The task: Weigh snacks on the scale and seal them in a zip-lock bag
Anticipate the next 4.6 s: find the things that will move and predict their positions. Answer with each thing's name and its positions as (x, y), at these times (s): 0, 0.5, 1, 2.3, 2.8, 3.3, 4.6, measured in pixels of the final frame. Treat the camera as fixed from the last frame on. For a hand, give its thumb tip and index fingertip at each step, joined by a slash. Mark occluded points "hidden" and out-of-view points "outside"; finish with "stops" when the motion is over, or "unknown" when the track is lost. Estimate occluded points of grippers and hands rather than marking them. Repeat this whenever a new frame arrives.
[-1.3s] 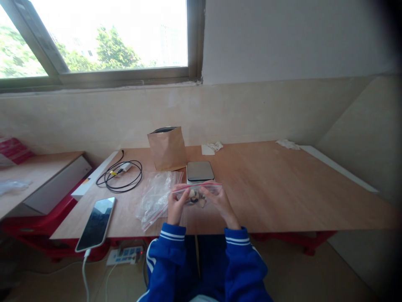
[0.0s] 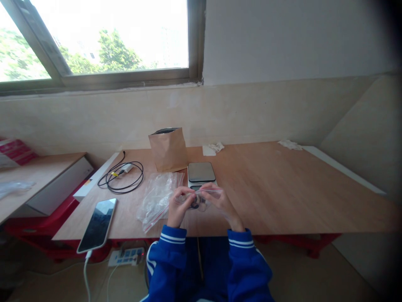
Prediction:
right hand: (203, 193)/(202, 191) (205, 192)/(205, 193) (205, 195)/(203, 194) (199, 188)/(199, 191) (202, 190)/(201, 189) (201, 191)/(199, 192) (231, 180)/(210, 186)

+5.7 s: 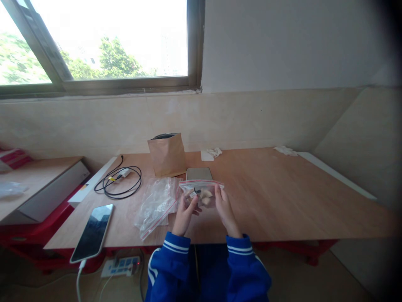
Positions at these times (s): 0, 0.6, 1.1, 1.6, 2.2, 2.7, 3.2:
clear zip-lock bag of snacks: (202, 194) (208, 196) (209, 195) (237, 188) (238, 175) (240, 170) (240, 170)
brown kraft paper pouch: (167, 155) (167, 155) (167, 155) (167, 155) (167, 155) (168, 160) (168, 165)
left hand: (197, 198)/(194, 191) (204, 205)/(203, 201) (199, 198)/(200, 192) (180, 194)/(183, 194) (160, 173)/(135, 167) unknown
right hand: (217, 185)/(207, 186) (224, 185)/(214, 191) (222, 185)/(213, 190) (250, 178)/(256, 181) (232, 176)/(238, 169) (207, 172)/(208, 157) (175, 179)/(170, 170)

